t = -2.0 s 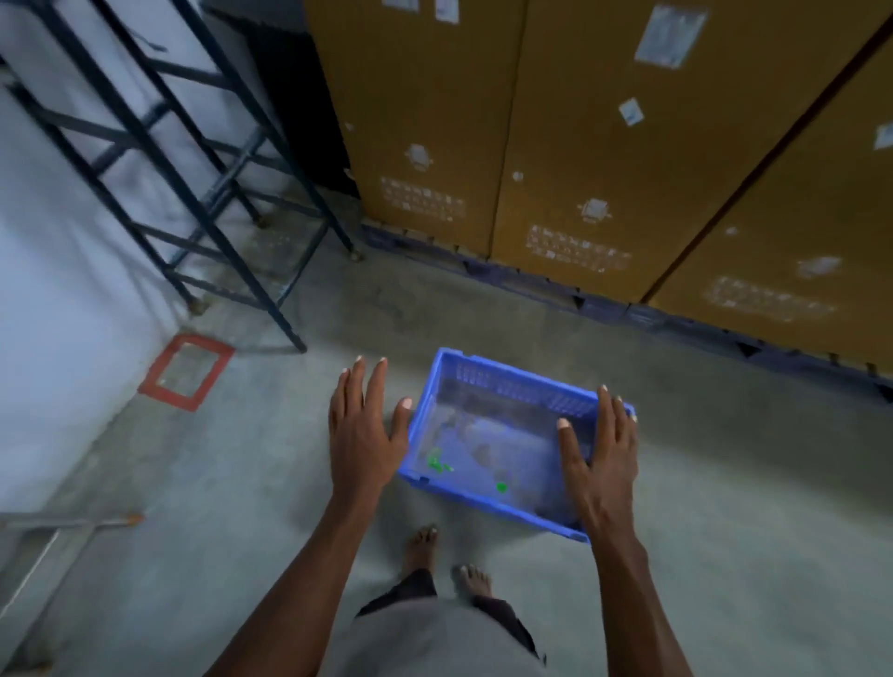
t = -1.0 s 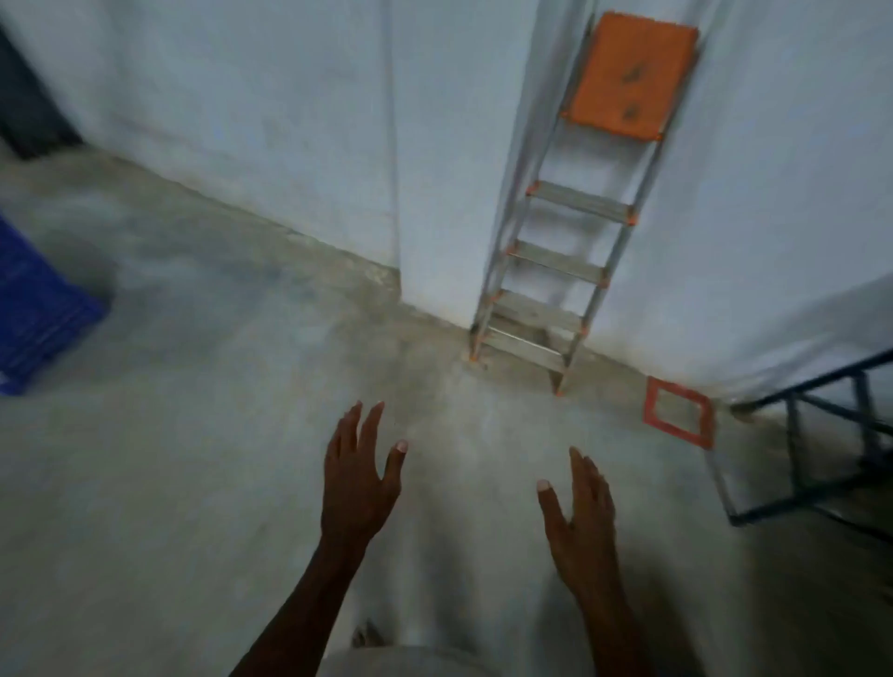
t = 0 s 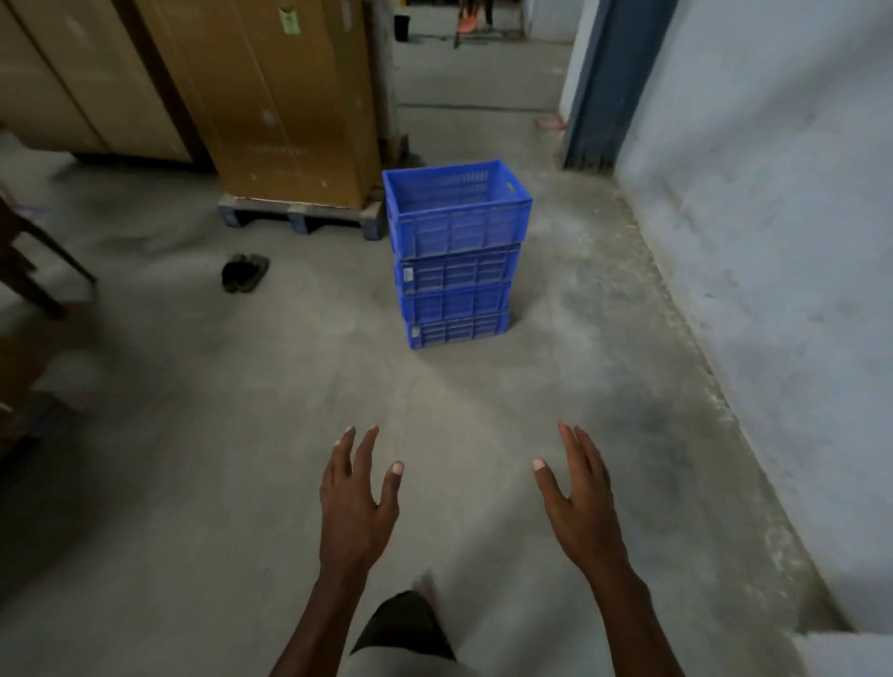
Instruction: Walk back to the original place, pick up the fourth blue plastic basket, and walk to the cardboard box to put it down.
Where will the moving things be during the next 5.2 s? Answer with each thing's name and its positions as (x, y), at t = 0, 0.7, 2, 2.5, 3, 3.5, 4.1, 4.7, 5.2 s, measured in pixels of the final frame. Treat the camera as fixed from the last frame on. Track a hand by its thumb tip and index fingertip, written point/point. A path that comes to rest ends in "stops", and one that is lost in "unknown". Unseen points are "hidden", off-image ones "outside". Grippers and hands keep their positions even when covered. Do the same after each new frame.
blue plastic basket with lattice bottom: (456, 208) (456, 208) (457, 206) (456, 210) (461, 185) (489, 130) (556, 177) (586, 334) (564, 538)
left hand: (395, 466)/(375, 430) (432, 219)/(422, 209) (404, 180)/(390, 186) (394, 174)/(400, 188) (390, 144)/(397, 159) (418, 74)/(423, 89) (537, 90)/(529, 103) (676, 211)/(649, 221) (809, 465)/(752, 454)
right hand: (541, 465)/(564, 426) (502, 228)/(520, 214) (499, 175)/(513, 166) (509, 167)/(507, 181) (522, 142)/(519, 153) (567, 90)/(560, 102) (636, 170)/(614, 179) (586, 386)/(558, 383) (406, 635)/(411, 583)

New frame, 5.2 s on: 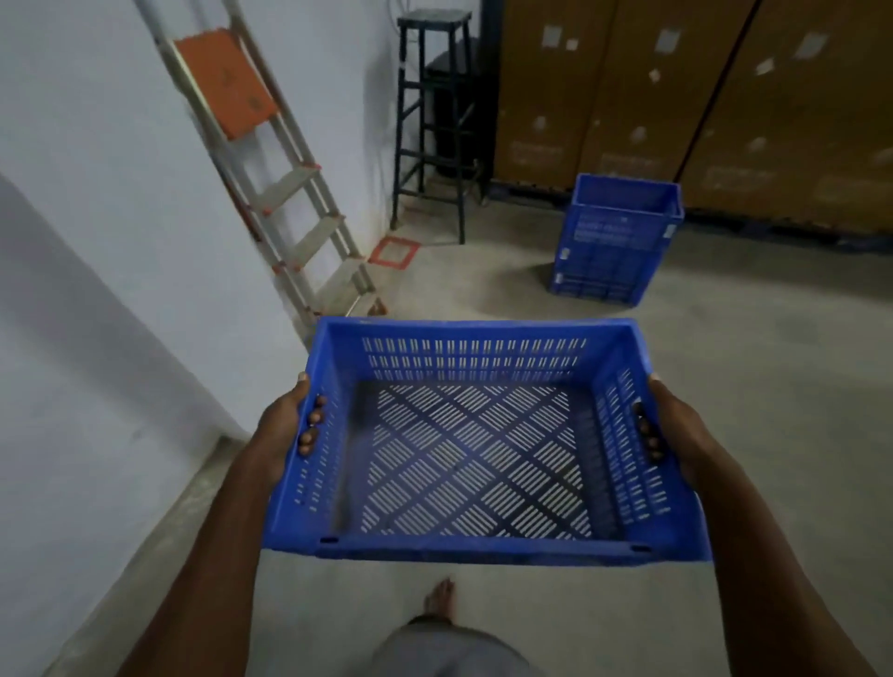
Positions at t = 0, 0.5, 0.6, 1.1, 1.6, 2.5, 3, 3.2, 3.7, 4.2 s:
blue plastic basket with lattice bottom: (481, 444) (579, 293) (596, 276) (651, 183) (660, 128) (657, 123) (647, 143) (644, 145) stops
left hand: (308, 372)/(323, 405) (467, 225)/(471, 247) (489, 212)/(494, 234) (548, 154)/(555, 172) (583, 102)/(586, 119) (595, 115)/(599, 126) (591, 134)/(595, 144) (588, 138)/(592, 147) stops
right hand: (649, 372)/(637, 415) (737, 296)/(714, 327) (747, 279)/(726, 306) (762, 175)/(748, 195) (748, 127)/(733, 147) (716, 126)/(708, 138) (700, 145)/(695, 156) (695, 148)/(690, 158) (699, 150)/(692, 161) (698, 152)/(693, 165)

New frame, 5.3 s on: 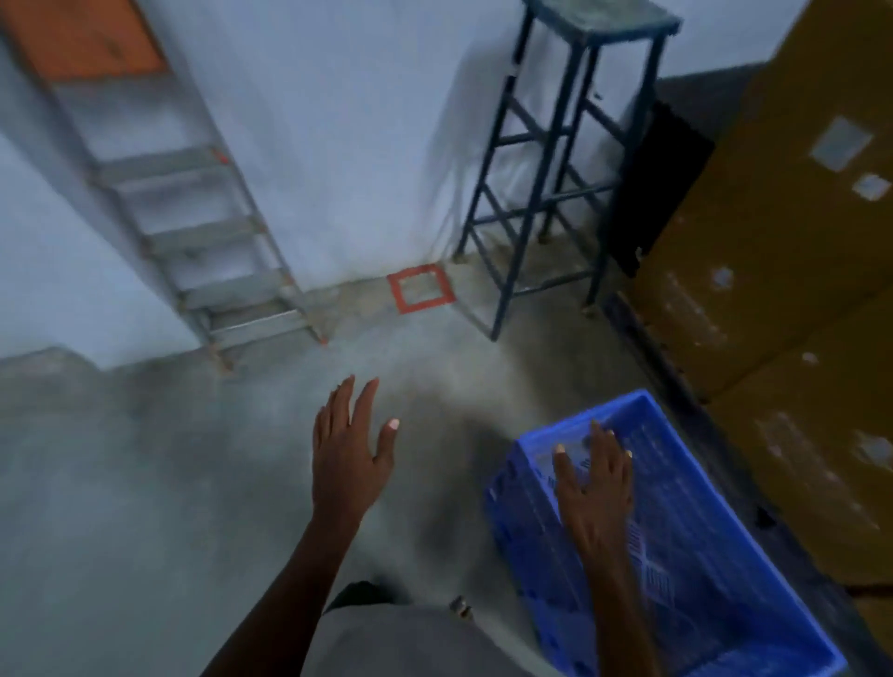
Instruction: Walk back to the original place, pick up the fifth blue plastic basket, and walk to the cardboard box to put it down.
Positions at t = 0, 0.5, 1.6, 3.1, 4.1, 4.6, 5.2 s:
left hand: (391, 421)/(373, 386) outside unknown
right hand: (560, 450)/(591, 426) (85, 533)/(125, 471) outside outside outside outside unknown

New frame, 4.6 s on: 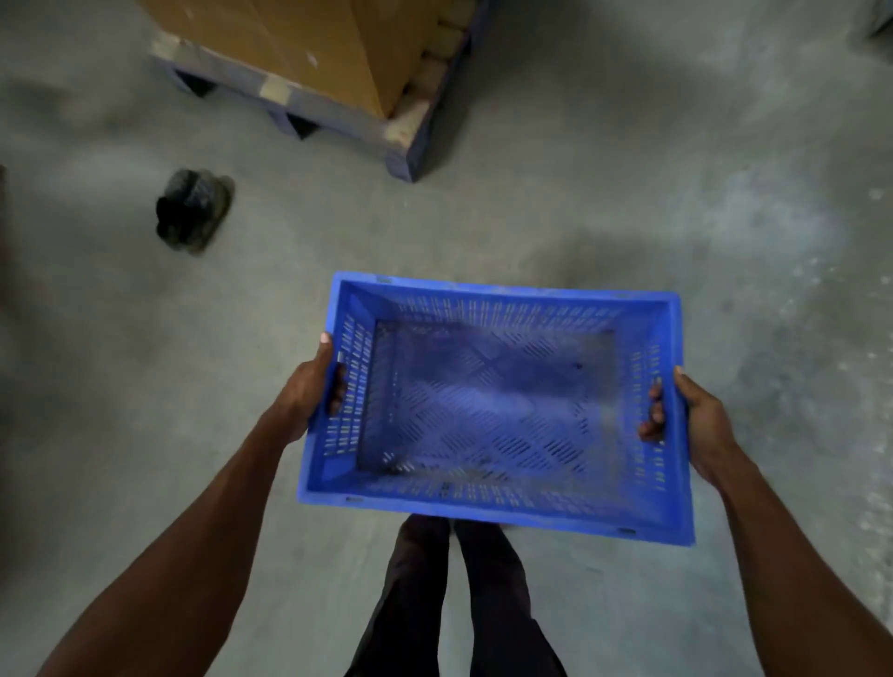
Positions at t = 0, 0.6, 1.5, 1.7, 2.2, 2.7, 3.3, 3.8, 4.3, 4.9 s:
blue plastic basket with lattice bottom and label: (500, 405) (526, 429) outside outside outside outside outside hidden hidden hidden
left hand: (327, 330)/(341, 378) (110, 222)/(179, 319) outside unknown
right hand: (676, 370)/(655, 398) outside unknown

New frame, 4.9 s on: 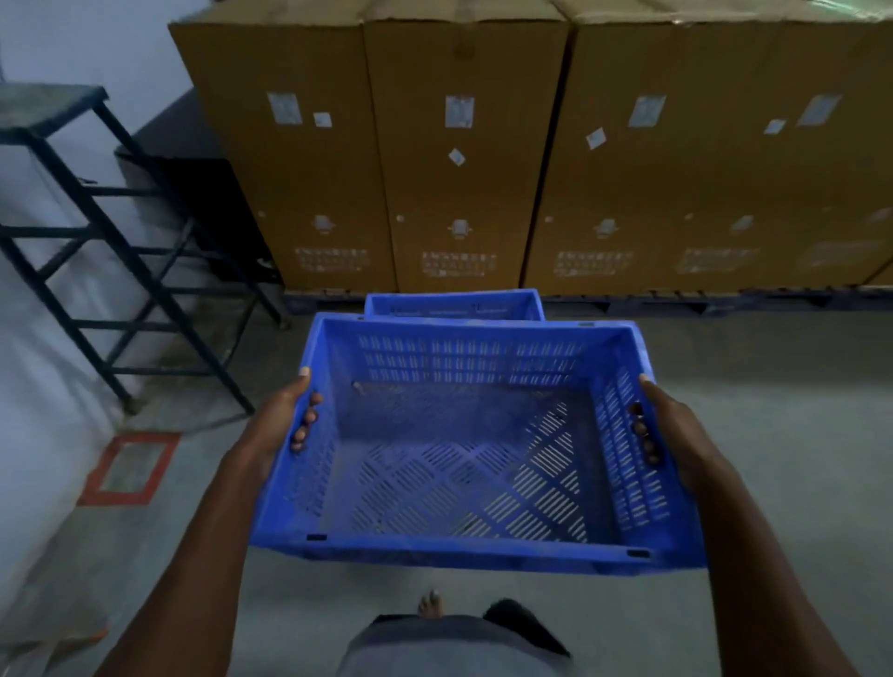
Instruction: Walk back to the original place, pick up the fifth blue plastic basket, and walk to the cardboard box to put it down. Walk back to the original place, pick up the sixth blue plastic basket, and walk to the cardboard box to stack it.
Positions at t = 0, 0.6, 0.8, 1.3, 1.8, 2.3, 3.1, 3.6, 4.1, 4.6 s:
blue plastic basket with lattice bottom and label: (477, 445) (472, 300) (463, 289) (460, 288) (459, 294) (458, 293) (441, 273) (441, 273) hidden hidden
left hand: (308, 366)/(317, 400) (337, 255)/(354, 288) (338, 251)/(353, 281) (349, 256)/(362, 280) (348, 262)/(359, 288) (350, 265)/(357, 288) (344, 273)/(313, 263) (217, 486)/(160, 516) outside unknown
right hand: (642, 373)/(633, 412) (574, 248)/(569, 279) (559, 240)/(555, 269) (550, 247)/(547, 274) (550, 253)/(545, 279) (551, 256)/(547, 278) (448, 250)/(464, 232) (289, 361)/(277, 330) outside unknown

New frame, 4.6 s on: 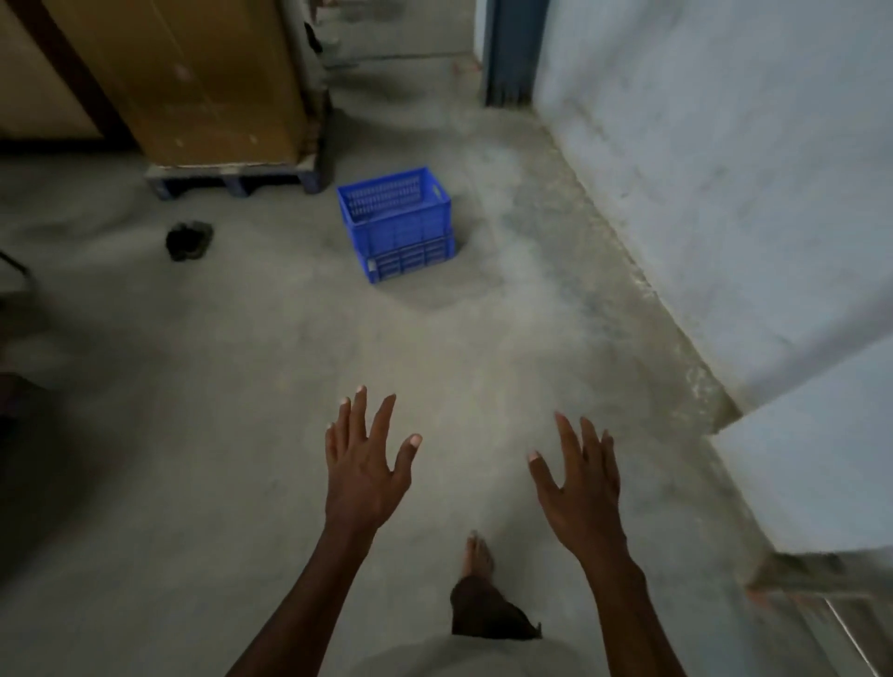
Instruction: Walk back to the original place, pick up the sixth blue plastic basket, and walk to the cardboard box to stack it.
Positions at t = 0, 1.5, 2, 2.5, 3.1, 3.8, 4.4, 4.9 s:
blue plastic basket with solid bottom: (395, 209) (395, 209) (395, 209) (397, 208) (397, 194) (389, 51) (406, 38) (429, 40)
left hand: (412, 434)/(389, 396) (352, 98)/(341, 100) (357, 148)/(351, 153) (343, 193)/(348, 204) (340, 182)/(347, 191) (309, 17)/(320, 35) outside/(333, 18) outside/(366, 5)
right hand: (537, 452)/(563, 410) (413, 98)/(421, 95) (421, 145)/(427, 147) (430, 182)/(437, 188) (435, 161)/(432, 168) (443, 11)/(440, 19) outside/(459, 8) (497, 11)/(488, 22)

